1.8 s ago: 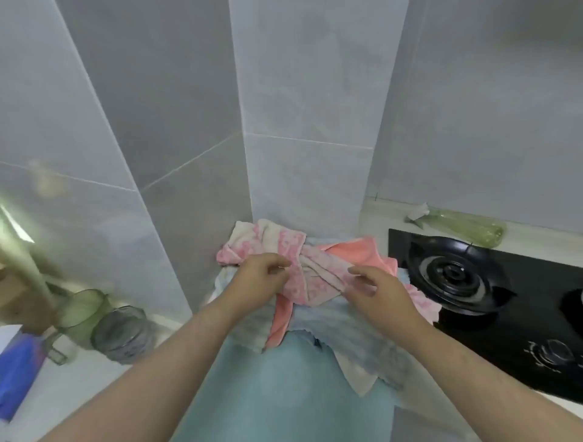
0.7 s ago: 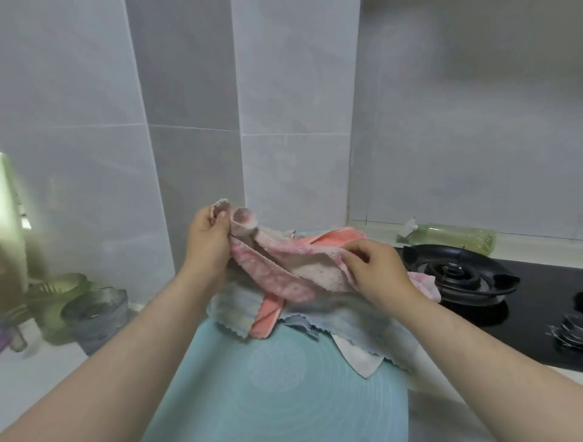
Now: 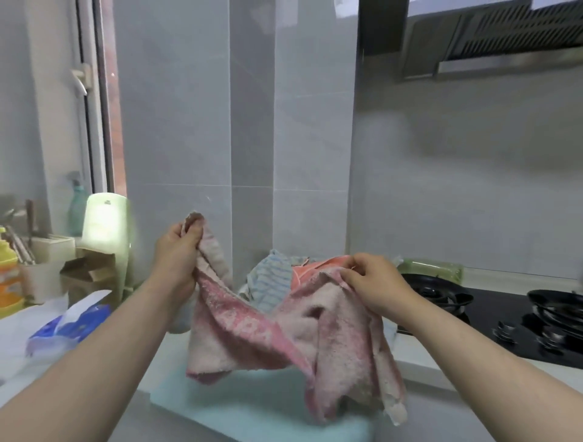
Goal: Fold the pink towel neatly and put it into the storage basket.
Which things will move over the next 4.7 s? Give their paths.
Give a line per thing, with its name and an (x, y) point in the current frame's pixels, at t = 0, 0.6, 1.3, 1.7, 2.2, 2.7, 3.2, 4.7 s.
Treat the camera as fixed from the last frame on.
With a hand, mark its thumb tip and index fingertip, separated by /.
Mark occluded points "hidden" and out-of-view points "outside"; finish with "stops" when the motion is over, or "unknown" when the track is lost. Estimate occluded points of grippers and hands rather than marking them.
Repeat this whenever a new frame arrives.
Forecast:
pink and white striped towel: (296, 342) (296, 374) (293, 381) (286, 379) (284, 382) (278, 383) (304, 361) (242, 378)
left hand: (202, 219)/(206, 226) (233, 293)/(231, 301) (210, 349)/(199, 351) (179, 312)/(175, 314) (217, 329)/(222, 315) (258, 353)/(254, 348) (286, 332)/(285, 326) (191, 328)/(191, 343)
right hand: (341, 268)/(340, 276) (340, 335)/(334, 335) (369, 339)/(374, 347) (347, 302)/(345, 304) (376, 347)/(366, 342) (364, 352)/(360, 343) (389, 304)/(387, 298) (298, 349)/(299, 357)

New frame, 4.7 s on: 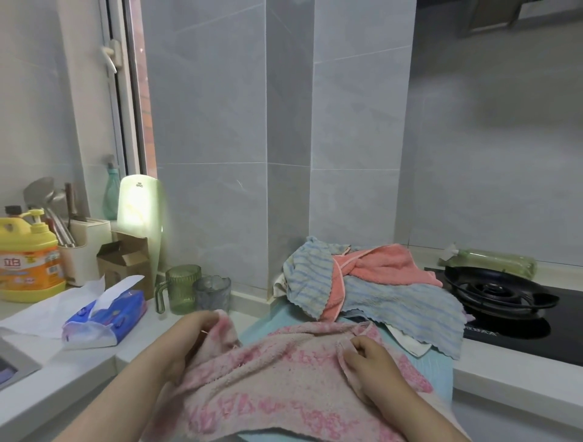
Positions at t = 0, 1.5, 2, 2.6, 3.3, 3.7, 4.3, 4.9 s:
pink and white striped towel: (282, 383) (336, 398) (334, 405) (335, 408) (330, 406) (331, 406) (337, 392) (334, 394)
left hand: (225, 323)/(225, 338) (331, 343)/(328, 376) (330, 353)/(351, 350) (334, 354)/(354, 351) (326, 351)/(327, 369) (321, 364)/(325, 373) (314, 375)/(323, 371) (311, 367)/(318, 364)
right hand: (346, 353)/(348, 363) (348, 342)/(347, 361) (337, 344)/(328, 340) (346, 363)/(324, 338) (351, 387)/(315, 357) (348, 382)/(318, 359) (349, 323)/(358, 335) (333, 325)/(330, 324)

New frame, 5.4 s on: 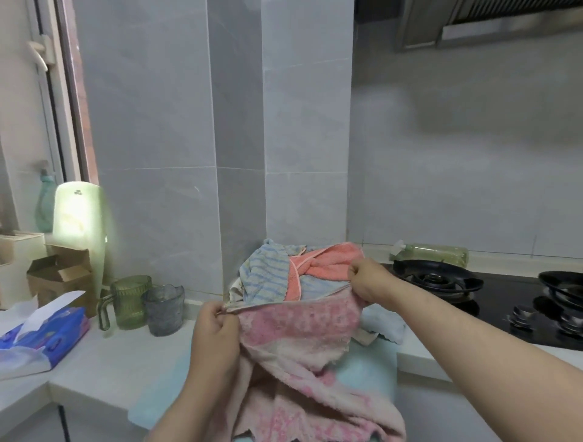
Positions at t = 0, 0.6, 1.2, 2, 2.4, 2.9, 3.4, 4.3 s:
pink and white striped towel: (296, 369) (297, 338) (291, 331) (327, 287) (323, 295) (331, 298) (317, 313) (290, 356)
left hand: (229, 314)/(236, 309) (224, 225)/(242, 219) (212, 214)/(230, 206) (213, 203)/(223, 207) (203, 201)/(212, 203) (209, 193)/(222, 199) (194, 217)/(198, 224) (251, 319)/(244, 302)
right hand: (358, 274)/(353, 279) (404, 295)/(394, 301) (393, 295)/(392, 294) (443, 226)/(430, 224) (432, 213)/(450, 225) (446, 173)/(446, 186) (430, 207)/(429, 220) (325, 322)/(324, 307)

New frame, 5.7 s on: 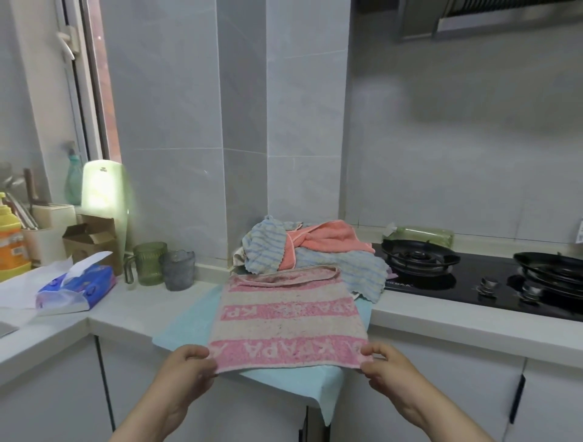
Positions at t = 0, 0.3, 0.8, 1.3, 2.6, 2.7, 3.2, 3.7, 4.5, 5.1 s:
pink and white striped towel: (288, 321) (288, 317) (288, 317) (290, 321) (286, 321) (286, 319) (280, 323) (279, 349) (276, 346) (273, 341)
left hand: (214, 373)/(210, 361) (203, 355)/(200, 355) (211, 349)/(207, 353) (211, 350)/(214, 334) (195, 336)/(210, 336) (197, 336)/(207, 329) (188, 360)/(198, 350) (180, 345)/(166, 369) (199, 320)/(202, 326) (208, 308)/(202, 317)
right hand: (363, 373)/(359, 358) (369, 355)/(366, 344) (370, 352)/(371, 344) (374, 358)/(372, 350) (381, 371)/(366, 351) (383, 364)/(369, 346) (379, 339)/(374, 338) (391, 342)/(389, 344) (343, 304)/(343, 311) (327, 294)/(333, 299)

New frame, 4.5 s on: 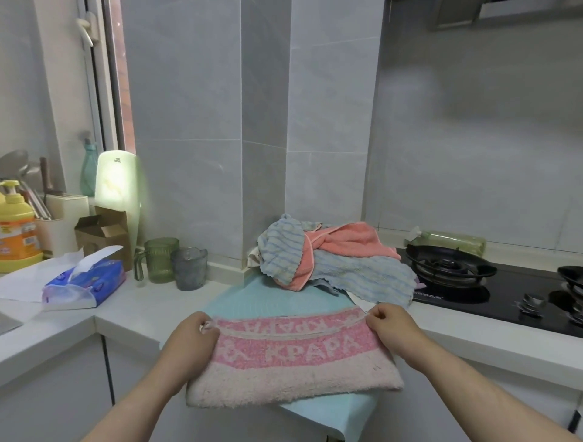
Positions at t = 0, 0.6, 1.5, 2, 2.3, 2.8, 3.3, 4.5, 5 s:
pink and white striped towel: (293, 360) (290, 353) (291, 344) (287, 331) (288, 328) (289, 328) (289, 334) (311, 334) (340, 338)
left hand: (210, 327)/(213, 334) (220, 312)/(214, 322) (228, 293)/(223, 303) (233, 288)/(220, 288) (198, 325)/(197, 306) (208, 323)/(212, 307) (202, 324)/(208, 324) (317, 330)/(308, 305) (360, 360)/(335, 315)
right hand: (370, 317)/(370, 325) (350, 303)/(357, 310) (348, 292)/(355, 299) (343, 296)/(351, 297) (377, 331)/(376, 315) (376, 329)/(371, 313) (375, 345)/(368, 343) (377, 328)/(361, 304) (392, 312)/(385, 302)

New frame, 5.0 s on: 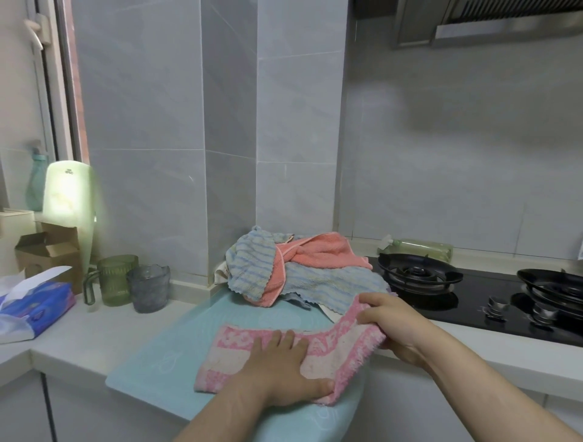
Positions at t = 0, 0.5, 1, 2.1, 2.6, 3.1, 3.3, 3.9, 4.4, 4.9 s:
pink and white striped towel: (310, 357) (260, 370) (274, 361) (245, 356) (257, 360) (262, 358) (258, 359) (251, 338) (251, 328) (268, 356)
left hand: (330, 381)/(305, 333) (237, 338)/(227, 360) (253, 339)/(262, 331) (198, 352)/(218, 329) (250, 348)/(244, 318) (247, 345)/(231, 317) (237, 339)/(221, 316) (220, 316)/(232, 300) (229, 303)/(244, 294) (233, 351)/(241, 326)
right hand: (361, 326)/(355, 316) (254, 342)/(253, 326) (302, 365)/(293, 361) (278, 383)/(255, 371) (264, 340)/(267, 320) (279, 337)/(290, 348) (278, 341)/(280, 346) (268, 283)/(239, 271) (279, 330)/(273, 336) (305, 354)/(298, 342)

